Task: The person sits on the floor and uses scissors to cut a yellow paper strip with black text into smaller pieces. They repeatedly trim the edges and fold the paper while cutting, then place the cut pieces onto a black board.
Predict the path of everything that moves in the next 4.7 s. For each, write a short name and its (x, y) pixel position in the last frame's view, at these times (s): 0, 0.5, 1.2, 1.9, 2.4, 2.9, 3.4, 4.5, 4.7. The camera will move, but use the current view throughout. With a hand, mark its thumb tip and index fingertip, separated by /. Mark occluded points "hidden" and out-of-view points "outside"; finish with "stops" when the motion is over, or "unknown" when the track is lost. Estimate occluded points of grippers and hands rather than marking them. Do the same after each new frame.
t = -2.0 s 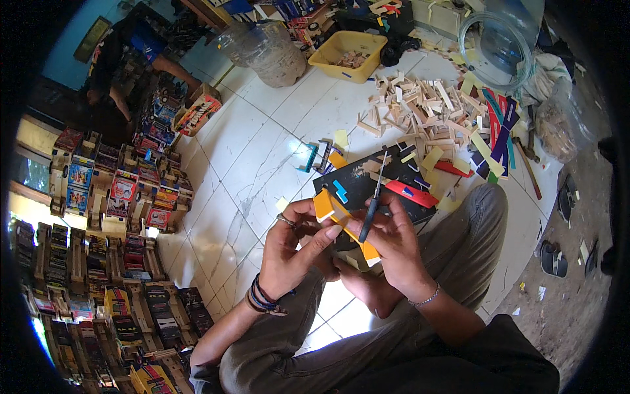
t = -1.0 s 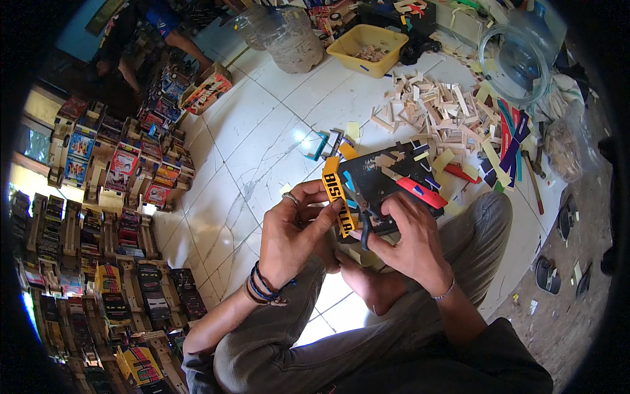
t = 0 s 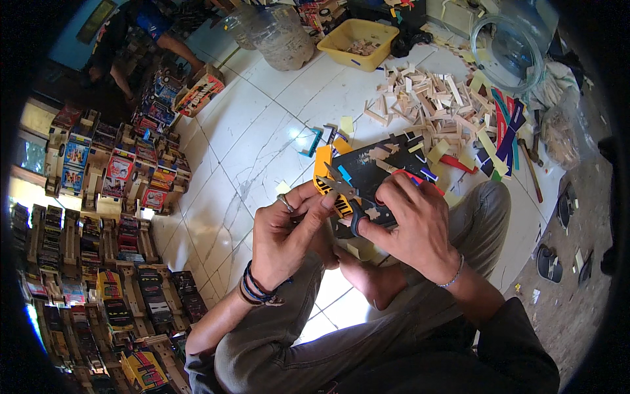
yellow U-shaped piece with black text: (333, 194) (329, 191) (318, 193) (343, 208) (344, 207) (337, 203) (333, 198) (330, 193) (330, 194)
black-handled scissors: (352, 198) (349, 193) (369, 192) (408, 235) (365, 211) (357, 204) (351, 201) (350, 196) (347, 192)
left hand: (326, 204)/(326, 180) (322, 200)/(319, 175) (304, 184)/(299, 174) (337, 199)/(335, 183) (332, 206)/(325, 188) (328, 206)/(318, 183) (326, 205)/(315, 180) (320, 200)/(308, 178) (321, 201)/(309, 178)
right hand: (365, 221)/(383, 201) (364, 216)/(383, 198) (377, 214)/(385, 203) (404, 259)/(406, 252) (372, 234)/(391, 212) (364, 230)/(387, 207) (361, 227)/(385, 205) (363, 222)/(386, 192) (362, 220)/(386, 194)

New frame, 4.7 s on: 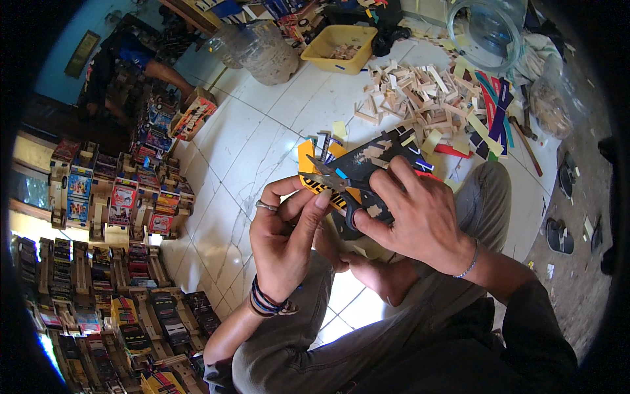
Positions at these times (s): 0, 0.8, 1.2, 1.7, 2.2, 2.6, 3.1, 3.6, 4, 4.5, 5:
yellow U-shaped piece with black text: (326, 193) (324, 192) (325, 192) (324, 190) (321, 189) (322, 189) (330, 197) (343, 214) (345, 222) (348, 226) (357, 231)
black-handled scissors: (344, 190) (342, 187) (342, 185) (341, 183) (341, 183) (342, 183) (365, 132) (355, 149) (393, 167) (395, 170) (400, 160)
left hand: (319, 201)/(305, 180) (318, 200)/(306, 183) (318, 199)/(307, 183) (318, 199)/(307, 182) (314, 196)/(305, 182) (315, 196)/(305, 181) (320, 197)/(313, 179) (333, 206)/(331, 187) (342, 205)/(350, 193) (342, 195)/(346, 195) (333, 192)/(348, 188)
right hand: (362, 216)/(381, 187) (360, 212)/(379, 185) (359, 213)/(378, 185) (358, 211)/(377, 178) (354, 210)/(376, 183) (355, 211)/(378, 178) (354, 173)/(359, 166) (346, 185)/(350, 159) (372, 191)/(378, 154) (373, 198)/(381, 161) (377, 190)/(375, 159)

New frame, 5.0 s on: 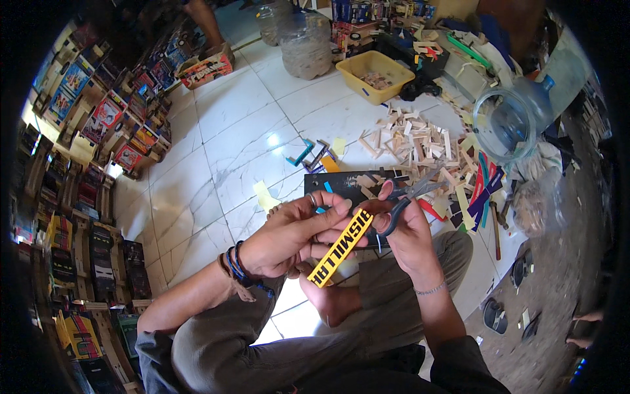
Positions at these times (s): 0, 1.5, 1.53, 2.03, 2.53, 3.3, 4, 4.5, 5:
yellow U-shaped piece with black text: (341, 247) (336, 206) (336, 206) (337, 203) (341, 204) (333, 221) (327, 215) (325, 215) (306, 209)
black-handled scissors: (403, 201) (338, 224) (337, 224) (340, 218) (341, 212) (346, 206) (349, 197) (346, 200) (354, 227)
left hand: (337, 205)/(348, 206) (303, 206)/(306, 181) (303, 206)/(306, 181) (303, 201)/(304, 177) (304, 199)/(304, 174) (296, 180)/(304, 165) (282, 169)/(305, 166) (289, 176)/(301, 165) (282, 174)/(293, 169)
right hand: (372, 218)/(381, 190) (341, 255)/(365, 229) (340, 254)/(365, 229) (342, 250)/(366, 227) (349, 237)/(370, 220) (323, 229)/(329, 197) (320, 229)/(336, 195) (320, 231)/(338, 195) (360, 241)/(368, 228)

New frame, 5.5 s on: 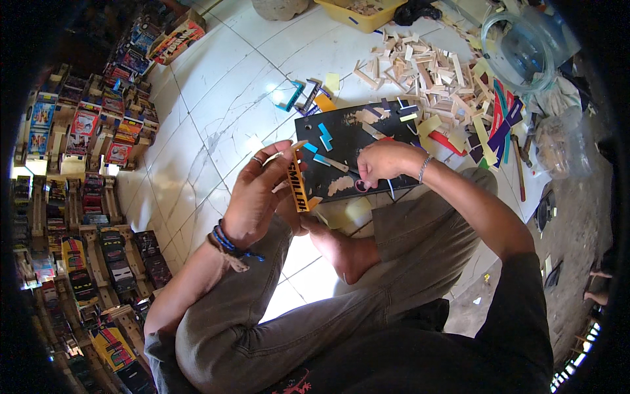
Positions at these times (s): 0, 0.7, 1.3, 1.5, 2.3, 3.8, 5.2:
yellow U-shaped piece with black text: (297, 182) (324, 175) (322, 181) stops
black-handled scissors: (349, 172) (350, 173) (350, 173) (358, 176) (403, 199) (375, 221) (373, 219)
plain yellow sticker strip: (324, 102) (318, 99) (289, 117) (298, 128) (337, 160) (352, 191) (350, 195)
left hand: (284, 155)/(289, 149) (322, 164)/(319, 157) (311, 120)/(317, 122) (315, 128)/(314, 122) (342, 169)/(345, 148) (353, 196)/(356, 184) (355, 199)/(350, 179)
right hand: (367, 184)/(373, 178) (335, 103)/(347, 98) (333, 143)/(340, 134) (362, 180)/(369, 170) (407, 219)/(398, 218) (368, 248)/(377, 233) (373, 242)/(378, 235)

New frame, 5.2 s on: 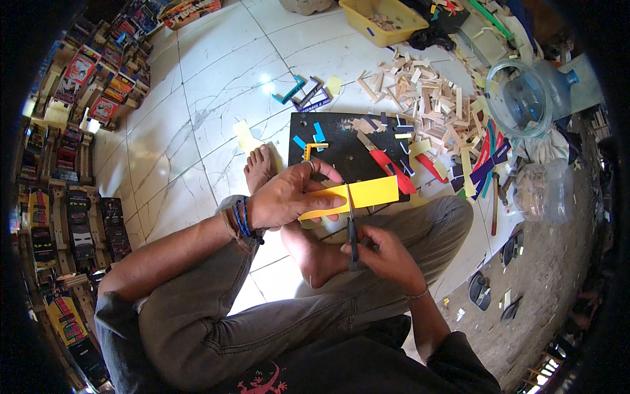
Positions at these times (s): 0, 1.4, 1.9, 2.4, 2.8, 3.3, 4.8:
black-handled scissors: (352, 227) (374, 179) (421, 170) stops
plain yellow sticker strip: (348, 198) (316, 172) (335, 181) (337, 189) (339, 190) (339, 191) (333, 192)
left hand: (341, 203)/(338, 183) (323, 165)/(331, 148) (344, 167)/(352, 150) (350, 177)/(356, 157) (347, 180)/(356, 161) stops
right hand: (348, 249)/(353, 243) (372, 193)/(387, 179) (376, 163)/(362, 159) (374, 177)/(364, 169) (377, 182)/(367, 174) (378, 183)/(367, 176) (370, 188)/(363, 180)

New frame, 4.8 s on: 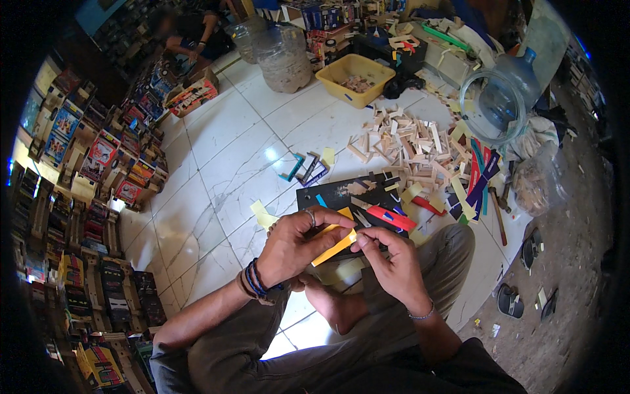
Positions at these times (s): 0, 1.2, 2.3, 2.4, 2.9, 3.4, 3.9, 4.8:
yellow U-shaped piece with black text: hidden (319, 239) (319, 239) (319, 239) (319, 239) (318, 226) (326, 221) (324, 200)
plain yellow sticker strip: (334, 248) (342, 238) (338, 204) (344, 209) (355, 210) (361, 206) (371, 173) (369, 228)
left hand: (342, 235)/(348, 223) (348, 236)/(345, 224) (321, 213)/(323, 209) (326, 218)/(327, 213) (326, 237)/(328, 224) (319, 256)/(322, 246) (327, 238)/(328, 212) (322, 206)/(329, 186)
right hand: (361, 239)/(357, 234) (362, 237)/(360, 228) (364, 227)/(379, 214) (344, 233)/(358, 216) (369, 219)/(376, 211) (345, 254)/(363, 216) (342, 236)/(370, 188) (382, 224)/(381, 218)

